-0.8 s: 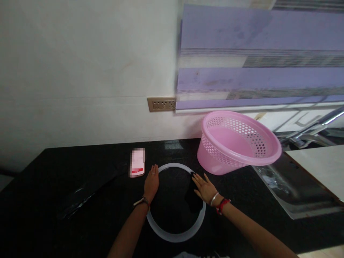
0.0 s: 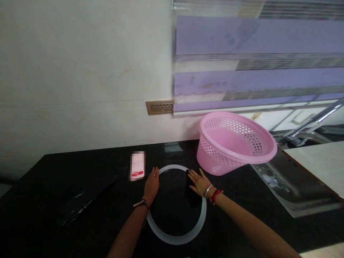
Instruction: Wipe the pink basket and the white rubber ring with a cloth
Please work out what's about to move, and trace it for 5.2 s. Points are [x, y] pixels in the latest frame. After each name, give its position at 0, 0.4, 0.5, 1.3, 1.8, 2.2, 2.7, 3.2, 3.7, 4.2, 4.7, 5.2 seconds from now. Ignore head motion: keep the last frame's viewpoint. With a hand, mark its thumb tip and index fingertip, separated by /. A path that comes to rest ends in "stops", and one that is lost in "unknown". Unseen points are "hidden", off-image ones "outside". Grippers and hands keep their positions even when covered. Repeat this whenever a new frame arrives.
black cloth: [192, 188] [187, 180] [184, 178] [178, 175] [193, 195] [194, 206] [188, 182] [173, 174] [185, 181] [195, 196] [195, 191] [181, 174]
right hand: [190, 186]/[188, 176] [187, 182]/[181, 172] [183, 180]/[177, 171] [179, 176]/[173, 168] [192, 194]/[190, 180] [193, 203]/[195, 188] [188, 183]/[181, 172] [175, 176]/[166, 171] [186, 179]/[179, 171] [193, 190]/[191, 180] [195, 188]/[188, 177] [179, 170]/[172, 168]

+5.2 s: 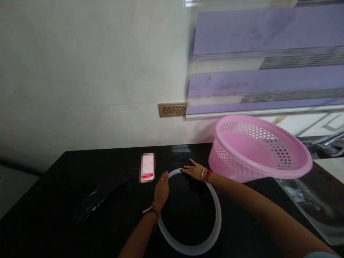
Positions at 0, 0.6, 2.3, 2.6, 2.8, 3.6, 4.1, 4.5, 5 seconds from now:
black cloth: [191, 179] [183, 177] [196, 187] [190, 182] [187, 181] [204, 202] [204, 199] [191, 184] [194, 186]
left hand: [164, 182]/[168, 172] [164, 180]/[168, 171] [164, 183]/[170, 174] [164, 182]/[170, 174] [164, 182]/[169, 173] [163, 182]/[169, 173] [163, 183]/[168, 174] [174, 185]/[168, 172] [174, 184]/[169, 171]
right hand: [189, 174]/[182, 172] [182, 173]/[175, 172] [197, 188]/[188, 175] [192, 182]/[180, 174] [189, 182]/[177, 174] [208, 197]/[200, 183] [205, 195]/[198, 181] [190, 182]/[181, 173] [195, 183]/[185, 173]

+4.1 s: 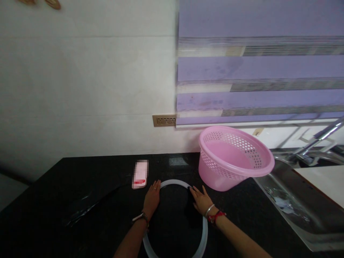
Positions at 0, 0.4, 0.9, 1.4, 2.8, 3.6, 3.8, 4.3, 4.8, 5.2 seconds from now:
black cloth: [193, 207] [181, 192] [185, 194] [196, 222] [189, 201] [194, 198] [187, 193] [171, 190] [193, 201] [197, 222]
left hand: [155, 191]/[161, 182] [165, 192]/[161, 180] stops
right hand: [195, 203]/[189, 188] [180, 190]/[173, 180] [185, 191]/[176, 181] [200, 214]/[194, 198] [188, 195]/[179, 186] [194, 192]/[186, 183] [189, 185]/[179, 180] [171, 186]/[162, 187] [193, 195]/[185, 187] [202, 217]/[196, 203]

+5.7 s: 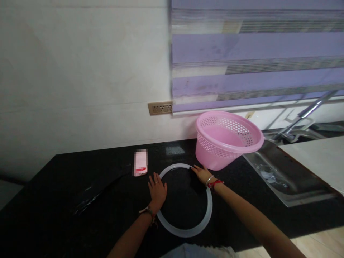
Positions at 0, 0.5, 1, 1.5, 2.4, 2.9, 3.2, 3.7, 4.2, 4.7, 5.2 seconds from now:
black cloth: [197, 180] [182, 170] [191, 180] [194, 191] [179, 171] [193, 189] [192, 203] [191, 185] [177, 174] [189, 188] [193, 196]
left hand: [163, 181]/[159, 172] [166, 171]/[166, 162] [166, 171]/[166, 162] [166, 171]/[168, 163] [167, 172]/[167, 162] [167, 172]/[166, 162] [166, 172]/[166, 163] [167, 172]/[166, 163] [167, 173]/[166, 163] [166, 173]/[166, 163] [166, 172]/[164, 164]
right hand: [199, 173]/[191, 168] [183, 165]/[174, 164] [194, 174]/[187, 167] [199, 185]/[193, 176] [180, 166]/[171, 164] [197, 182]/[192, 175] [197, 195]/[194, 186] [192, 177]/[186, 170] [177, 169]/[168, 166] [191, 179]/[185, 172] [197, 185]/[192, 178]

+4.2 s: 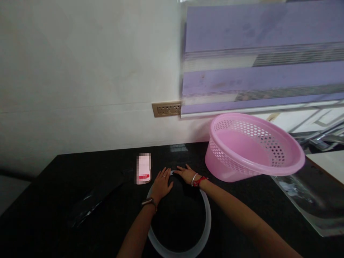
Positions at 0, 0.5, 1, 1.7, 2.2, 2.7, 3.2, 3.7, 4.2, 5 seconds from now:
black cloth: [183, 183] [196, 201] [201, 210] [192, 181] [195, 185] [202, 194] [206, 214] [206, 197] [192, 180] [197, 186]
right hand: [183, 177]/[173, 172] [199, 190]/[192, 181] [206, 198]/[200, 188] [194, 176]/[183, 171] [197, 178]/[186, 171] [206, 187]/[196, 176] [214, 207]/[207, 192] [208, 189]/[199, 179] [193, 174]/[182, 169] [200, 178]/[188, 171]

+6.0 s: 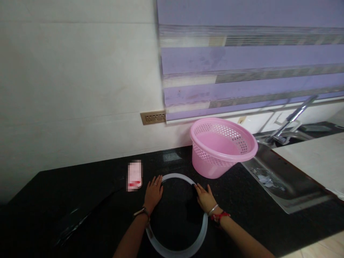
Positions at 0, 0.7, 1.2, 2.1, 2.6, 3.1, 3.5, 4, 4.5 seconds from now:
black cloth: [195, 204] [176, 185] [188, 190] [196, 217] [192, 191] [190, 186] [197, 194] [199, 218] [194, 193]
left hand: [161, 186]/[163, 176] [161, 186]/[163, 176] [161, 186]/[162, 176] [162, 185]/[163, 178] [166, 183]/[170, 174] [165, 180]/[167, 173] [164, 181]/[166, 174] [159, 188]/[160, 180] [158, 187]/[161, 180]
right hand: [200, 197]/[194, 185] [177, 180]/[166, 177] [189, 183]/[179, 177] [205, 209]/[199, 196] [195, 183]/[184, 177] [193, 177]/[181, 173] [201, 186]/[193, 177] [207, 206]/[200, 194] [195, 184]/[187, 178]

